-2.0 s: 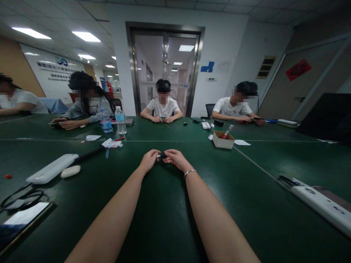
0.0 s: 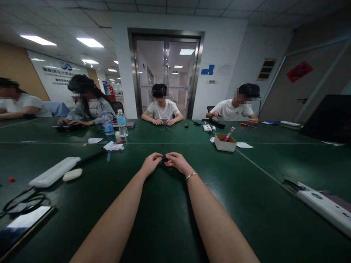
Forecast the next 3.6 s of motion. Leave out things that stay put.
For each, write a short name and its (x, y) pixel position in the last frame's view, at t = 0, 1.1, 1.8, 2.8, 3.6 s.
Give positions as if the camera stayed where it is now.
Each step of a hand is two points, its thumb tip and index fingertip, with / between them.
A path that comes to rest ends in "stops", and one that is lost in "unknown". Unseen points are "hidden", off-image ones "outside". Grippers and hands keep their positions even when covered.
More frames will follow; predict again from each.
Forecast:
small black USB device: (165, 159) (165, 159) (164, 160) (163, 162) (212, 184)
left hand: (161, 158)/(163, 156) (161, 158)/(163, 157) (162, 157)/(163, 157) (163, 158)/(162, 157) (62, 189)/(64, 190)
right hand: (166, 156)/(166, 156) (166, 156)/(166, 156) (165, 158)/(165, 155) (165, 165)/(163, 160) (212, 185)/(213, 180)

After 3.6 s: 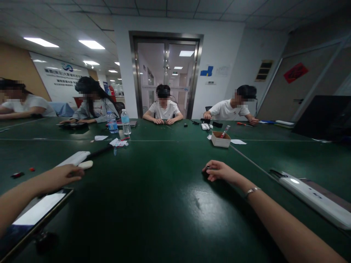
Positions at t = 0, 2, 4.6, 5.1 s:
small black USB device: (206, 171) (215, 177) stops
smartphone: (35, 216) hidden hidden (22, 222)
right hand: (206, 171)/(207, 168) (215, 176)/(215, 174) (215, 176)/(215, 174) (218, 177)/(214, 175)

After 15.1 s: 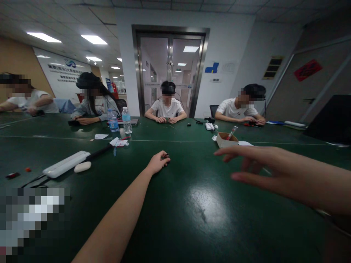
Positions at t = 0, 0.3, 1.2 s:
left hand: (170, 159)/(169, 158) (164, 152)/(164, 151) (163, 152)/(162, 152)

